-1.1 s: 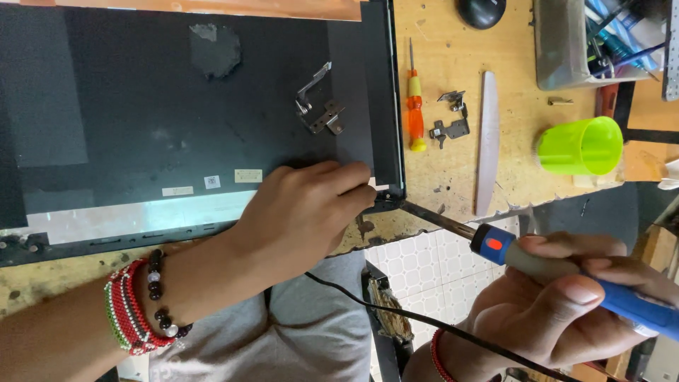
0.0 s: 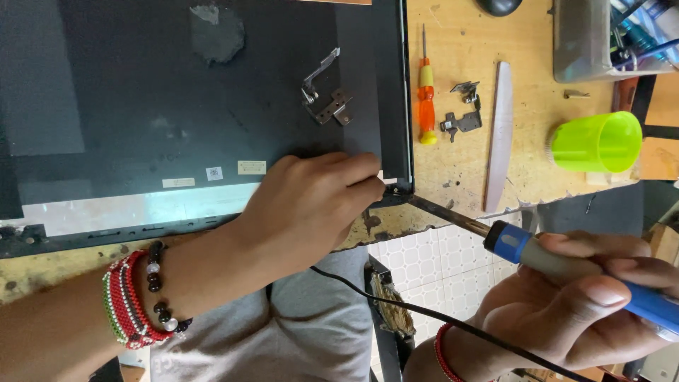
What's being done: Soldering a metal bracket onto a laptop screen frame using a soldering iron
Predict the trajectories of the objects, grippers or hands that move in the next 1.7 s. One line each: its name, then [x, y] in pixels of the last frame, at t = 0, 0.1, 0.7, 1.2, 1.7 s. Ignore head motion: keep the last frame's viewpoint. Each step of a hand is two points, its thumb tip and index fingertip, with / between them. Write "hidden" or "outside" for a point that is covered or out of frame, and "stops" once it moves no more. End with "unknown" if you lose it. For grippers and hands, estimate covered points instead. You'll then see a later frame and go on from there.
right hand: [611, 281]/[617, 265] [608, 282]/[616, 265] [614, 287]/[613, 263] [618, 288]/[605, 266] [613, 292]/[599, 268]

